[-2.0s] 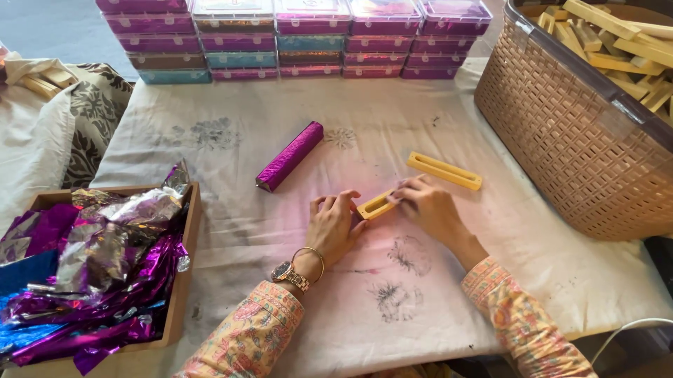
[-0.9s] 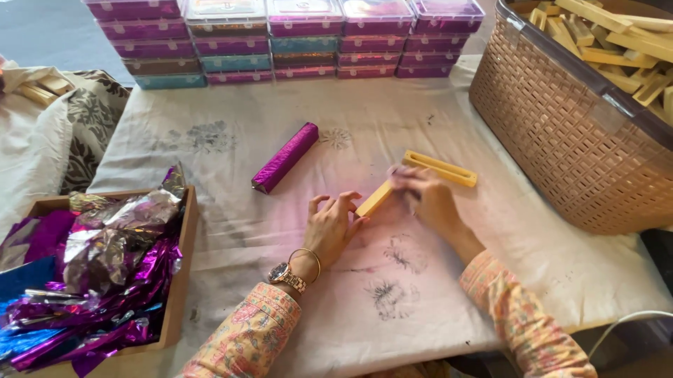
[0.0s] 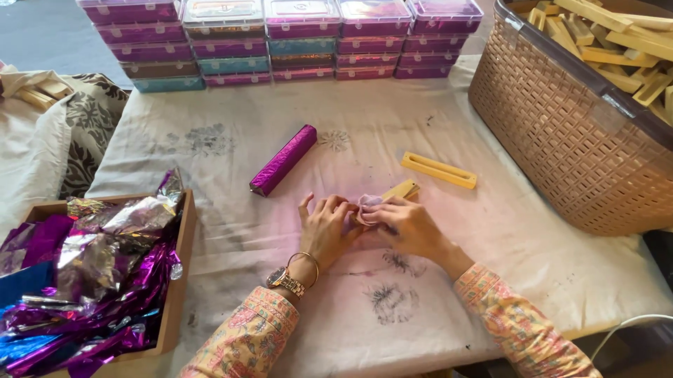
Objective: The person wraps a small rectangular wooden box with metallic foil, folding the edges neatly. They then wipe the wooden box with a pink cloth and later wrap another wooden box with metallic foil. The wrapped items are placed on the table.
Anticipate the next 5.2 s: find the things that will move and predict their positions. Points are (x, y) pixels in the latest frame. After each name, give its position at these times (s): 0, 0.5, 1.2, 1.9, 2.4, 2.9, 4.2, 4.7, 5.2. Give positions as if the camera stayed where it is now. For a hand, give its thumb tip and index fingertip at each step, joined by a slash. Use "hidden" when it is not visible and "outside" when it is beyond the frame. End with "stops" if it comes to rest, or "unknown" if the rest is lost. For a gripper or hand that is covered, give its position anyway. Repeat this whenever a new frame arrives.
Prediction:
yellow slotted wooden box half: (387, 198) (385, 207) (396, 204) (367, 208) (376, 206) stops
yellow slotted wooden box half: (440, 170) (440, 170) (438, 168) (380, 195) (378, 192) (378, 195) (378, 194) (378, 197) (371, 196)
pink cloth: (368, 208) (473, 153) (494, 172) (484, 175) stops
left hand: (366, 226)/(355, 209) (350, 215)/(350, 201) (356, 215)/(359, 203) (348, 218)/(334, 176) (348, 208)/(343, 191) (351, 210)/(337, 188) (348, 208)/(328, 189) (348, 214)/(328, 186) (358, 287)/(331, 239)
right hand: (381, 224)/(369, 214) (469, 167)/(466, 153) (446, 179)/(450, 161) (394, 205)/(386, 185) (398, 199)/(398, 179) (397, 198)/(397, 171) (405, 204)/(401, 182) (404, 210)/(400, 179) (405, 188)/(408, 156)

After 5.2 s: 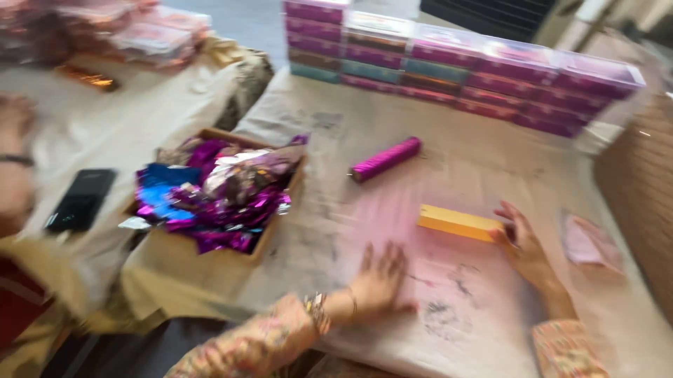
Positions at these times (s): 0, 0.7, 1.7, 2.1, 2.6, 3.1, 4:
left hand: (414, 308)/(402, 254) (191, 188)/(189, 178) (289, 243)/(274, 208) (283, 242)/(275, 215) (239, 210)/(242, 199) (254, 184)/(249, 175) (268, 171)/(255, 171)
right hand: (493, 232)/(504, 204) (477, 235)/(497, 201) (323, 183)/(318, 154) (291, 193)/(282, 186) (300, 204)/(292, 199) (298, 213)/(287, 204) (297, 218)/(281, 192)

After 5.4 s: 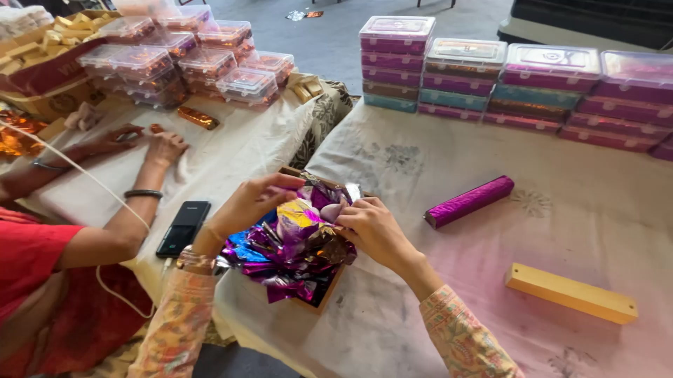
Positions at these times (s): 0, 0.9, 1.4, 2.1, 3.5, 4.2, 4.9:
magenta and silver foil sheet: (326, 226) (330, 219) (343, 211) (463, 233) (549, 278) (542, 287) (552, 288)
left hand: (297, 199)/(307, 184) (330, 214)/(341, 189) (326, 202)/(329, 187) (403, 193)/(400, 174) (503, 199)/(498, 201) (525, 211)/(510, 210) (557, 244)/(540, 228)
right hand: (337, 231)/(338, 226) (347, 226)/(338, 217) (380, 190)/(377, 179) (510, 200)/(510, 189) (582, 267)/(585, 260) (547, 241)/(556, 217) (574, 250)/(588, 230)

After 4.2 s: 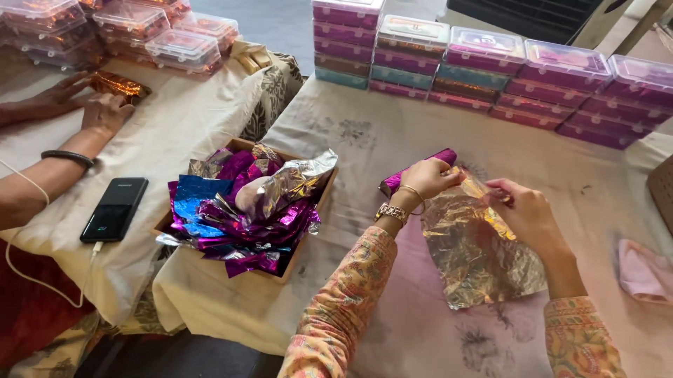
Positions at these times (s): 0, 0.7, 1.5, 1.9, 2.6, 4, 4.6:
yellow slotted wooden box half: (504, 245) (504, 245) (504, 245) (530, 269) hidden (479, 269) (481, 269)
yellow slotted wooden box half: (506, 236) (506, 236) (506, 236) (529, 260) hidden (483, 256) (485, 256)
magenta and silver foil sheet: (478, 242) (487, 241) (473, 234) (467, 237) (461, 237) (484, 228) (484, 228)
left hand: (465, 177)/(452, 178) (492, 202)/(478, 190) (473, 222)/(461, 219) (466, 220)/(459, 214) (452, 225)/(455, 214) (458, 264)/(474, 232) (452, 265)/(471, 237)
right hand: (483, 200)/(490, 180) (502, 210)/(512, 193) (524, 255)/(516, 236) (515, 264)/(507, 244) (515, 261)/(509, 248) (492, 272)/(484, 245) (496, 273)/(488, 248)

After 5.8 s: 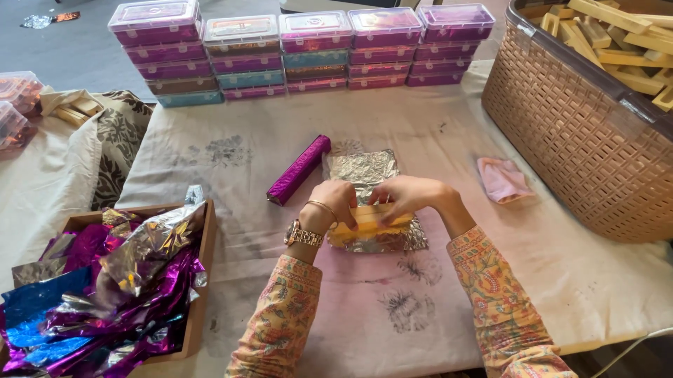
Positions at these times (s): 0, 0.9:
left hand: (353, 230)/(351, 210) (365, 243)/(360, 205)

